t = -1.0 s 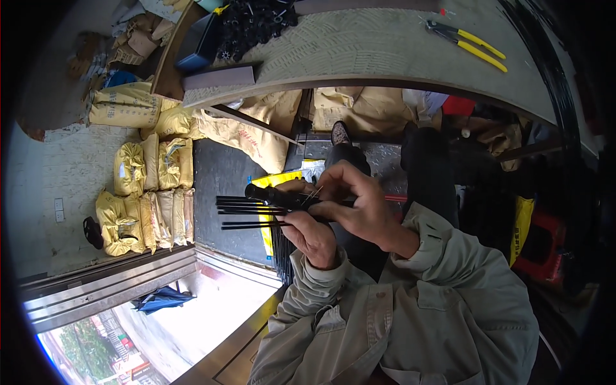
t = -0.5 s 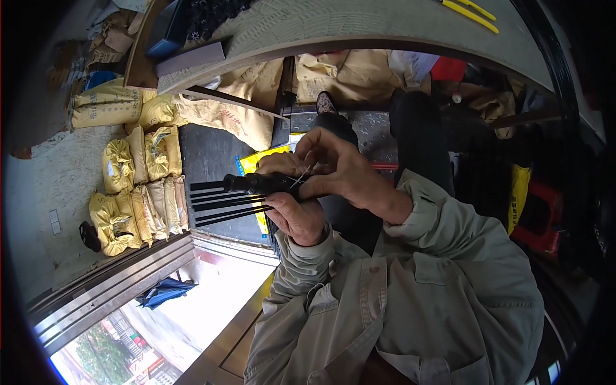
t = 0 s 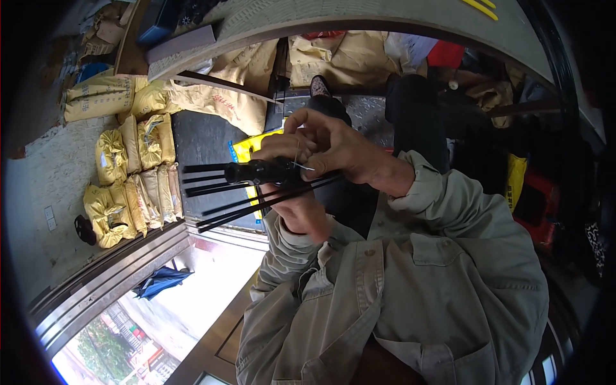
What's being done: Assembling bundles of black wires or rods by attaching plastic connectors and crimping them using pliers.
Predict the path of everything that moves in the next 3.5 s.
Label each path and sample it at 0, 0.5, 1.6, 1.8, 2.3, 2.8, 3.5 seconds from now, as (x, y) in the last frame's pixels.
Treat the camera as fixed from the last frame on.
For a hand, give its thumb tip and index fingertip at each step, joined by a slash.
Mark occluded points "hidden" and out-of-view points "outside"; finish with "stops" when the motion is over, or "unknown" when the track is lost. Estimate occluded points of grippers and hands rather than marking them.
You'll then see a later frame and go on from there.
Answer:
black rod bundle with plastic connector: (265, 177) (318, 125) (337, 152) (346, 159) (349, 193) (352, 189) (327, 173)
yellow-handled pliers: (478, 7) outside (389, 162) (388, 164) (405, 193) (412, 188) (384, 156)
left hand: (295, 194)/(295, 155) (350, 133)/(338, 115) (353, 162)/(342, 150) (357, 165)/(345, 150) (377, 222)/(380, 175) (379, 217)/(380, 167) (374, 192)/(354, 143)
right hand: (304, 182)/(283, 137) outside (419, 112)/(418, 112) (430, 126)/(430, 125) (444, 185)/(433, 154) (457, 206)/(432, 162) (426, 155)/(414, 131)

